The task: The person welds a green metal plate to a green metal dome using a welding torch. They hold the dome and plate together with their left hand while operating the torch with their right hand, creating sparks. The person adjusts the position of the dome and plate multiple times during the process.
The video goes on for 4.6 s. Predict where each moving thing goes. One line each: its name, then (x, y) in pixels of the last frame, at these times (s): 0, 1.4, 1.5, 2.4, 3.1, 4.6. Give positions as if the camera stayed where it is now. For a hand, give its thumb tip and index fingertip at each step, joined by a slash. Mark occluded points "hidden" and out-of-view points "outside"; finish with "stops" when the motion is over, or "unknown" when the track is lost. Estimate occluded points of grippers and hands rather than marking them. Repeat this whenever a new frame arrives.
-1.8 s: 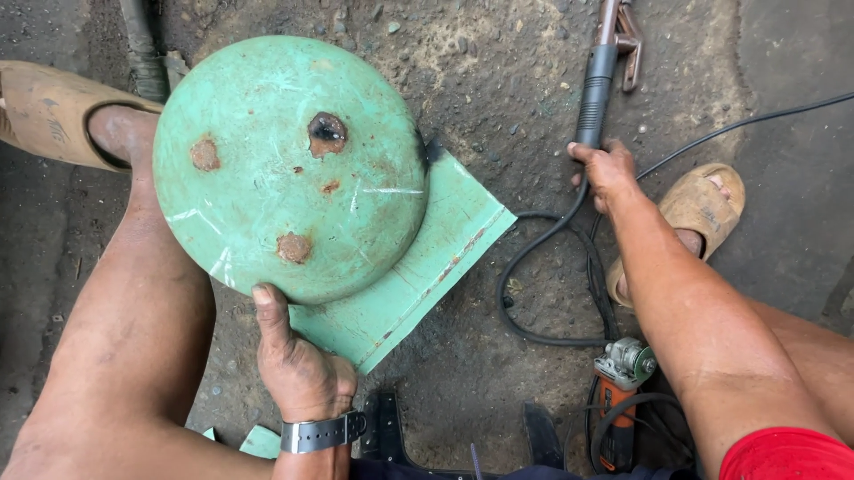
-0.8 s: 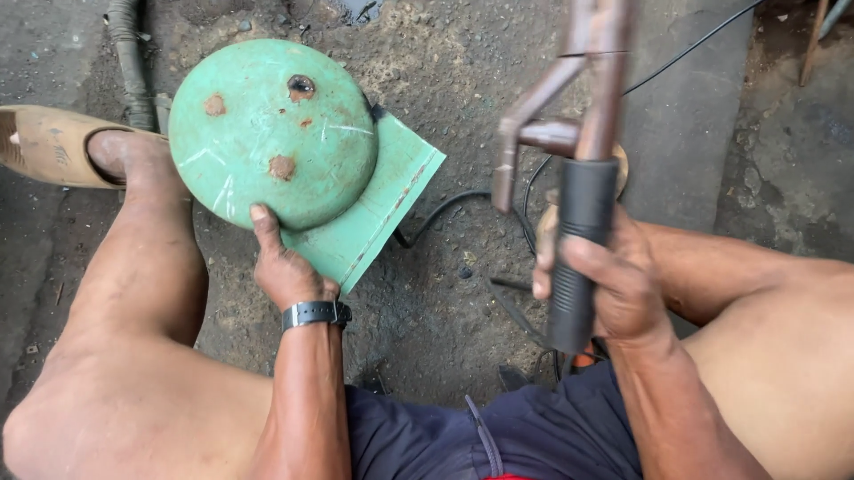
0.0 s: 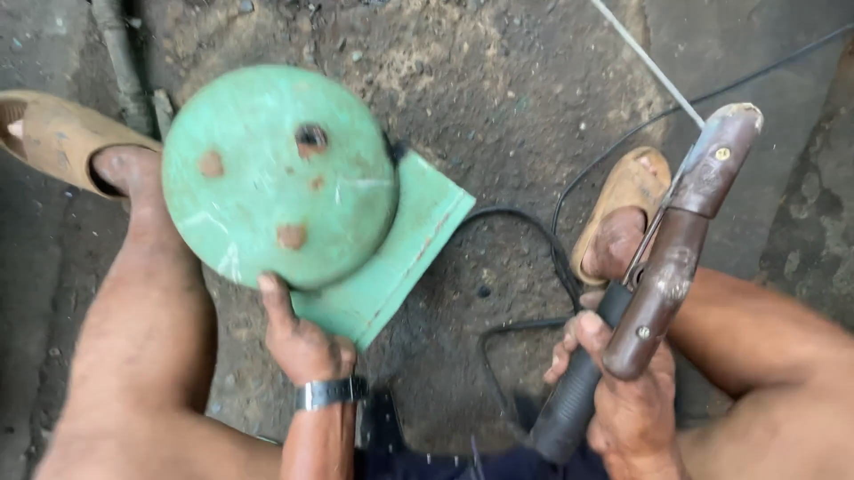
welding electrode holder with rod: (654, 280) (542, 378) (543, 374) (547, 370) (538, 365) (538, 355)
green metal dome with plate: (299, 193) (299, 255) (297, 256) (299, 262) (298, 260) (297, 252)
left hand: (263, 304)/(283, 295) (264, 318)/(267, 287) stops
right hand: (581, 340)/(583, 328) (550, 445)/(536, 377) (551, 442)/(534, 380) (552, 443)/(550, 365) (530, 450)/(553, 365) (547, 393)/(544, 382)

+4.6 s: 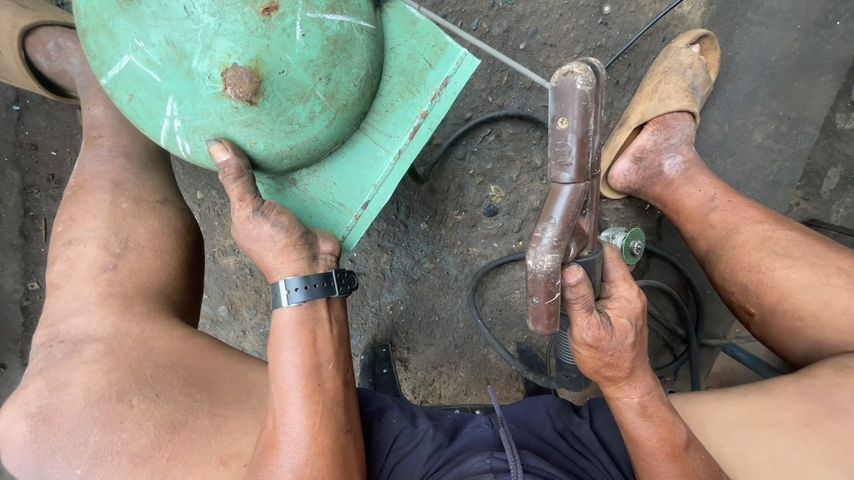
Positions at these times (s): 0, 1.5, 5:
welding electrode holder with rod: (566, 220) (591, 218) hidden
green metal dome with plate: (262, 87) (261, 85) (231, 123)
left hand: (219, 144)/(234, 142) (222, 136)/(233, 135) (191, 177)/(284, 177)
right hand: (576, 260)/(571, 254) (597, 251)/(561, 254) unknown

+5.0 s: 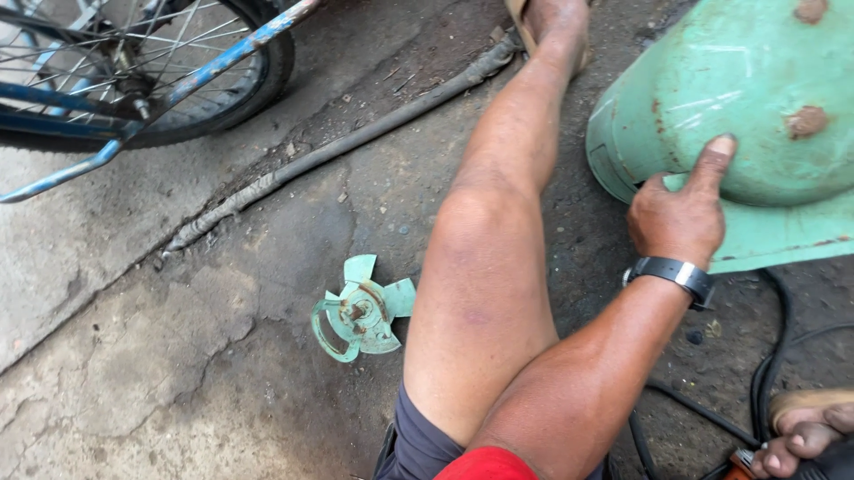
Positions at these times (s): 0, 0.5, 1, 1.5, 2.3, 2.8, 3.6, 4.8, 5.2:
welding electrode holder with rod: hidden (827, 467) (829, 467) outside outside (853, 410) outside outside outside
green metal dome with plate: (747, 127) (762, 127) (770, 125) (780, 135) (775, 113) (762, 118) (773, 119) (786, 121) (778, 120)
left hand: (725, 140)/(672, 180) (719, 143)/(686, 186) (725, 142)/(683, 182) (713, 140)/(696, 172) (740, 142)/(684, 127) (734, 143)/(678, 126) (751, 142)/(681, 126) (777, 145)/(691, 132) (755, 144)/(690, 126)

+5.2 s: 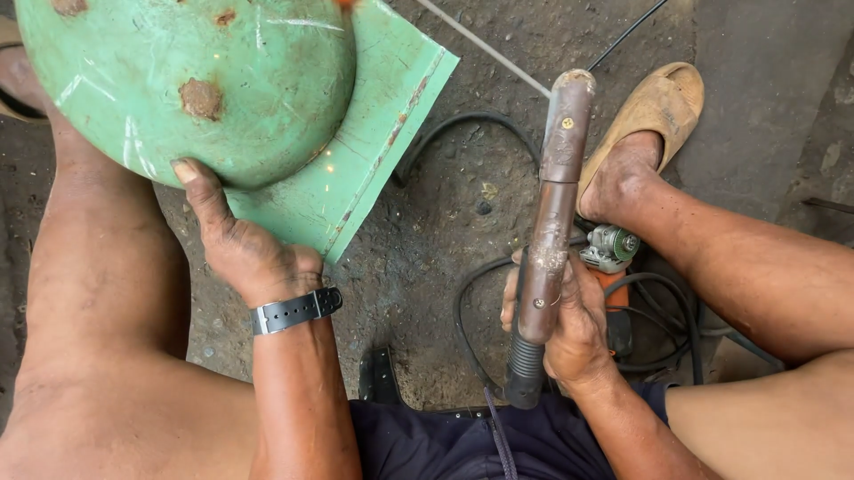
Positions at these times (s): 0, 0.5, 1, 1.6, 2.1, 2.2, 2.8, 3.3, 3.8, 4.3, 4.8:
welding electrode holder with rod: (550, 233) (538, 235) (534, 234) (541, 234) (533, 235) (534, 235) (541, 235) (534, 233) (534, 230) (539, 230) (532, 232)
right hand: (568, 265)/(517, 258) (556, 265)/(511, 261) (551, 263)/(508, 263) (560, 263)/(514, 256) (549, 264)/(508, 261) (554, 270)/(512, 260) (559, 262)/(514, 256) (552, 263)/(511, 256) (556, 260)/(515, 256) (557, 261)/(521, 257) (548, 260)/(517, 266)

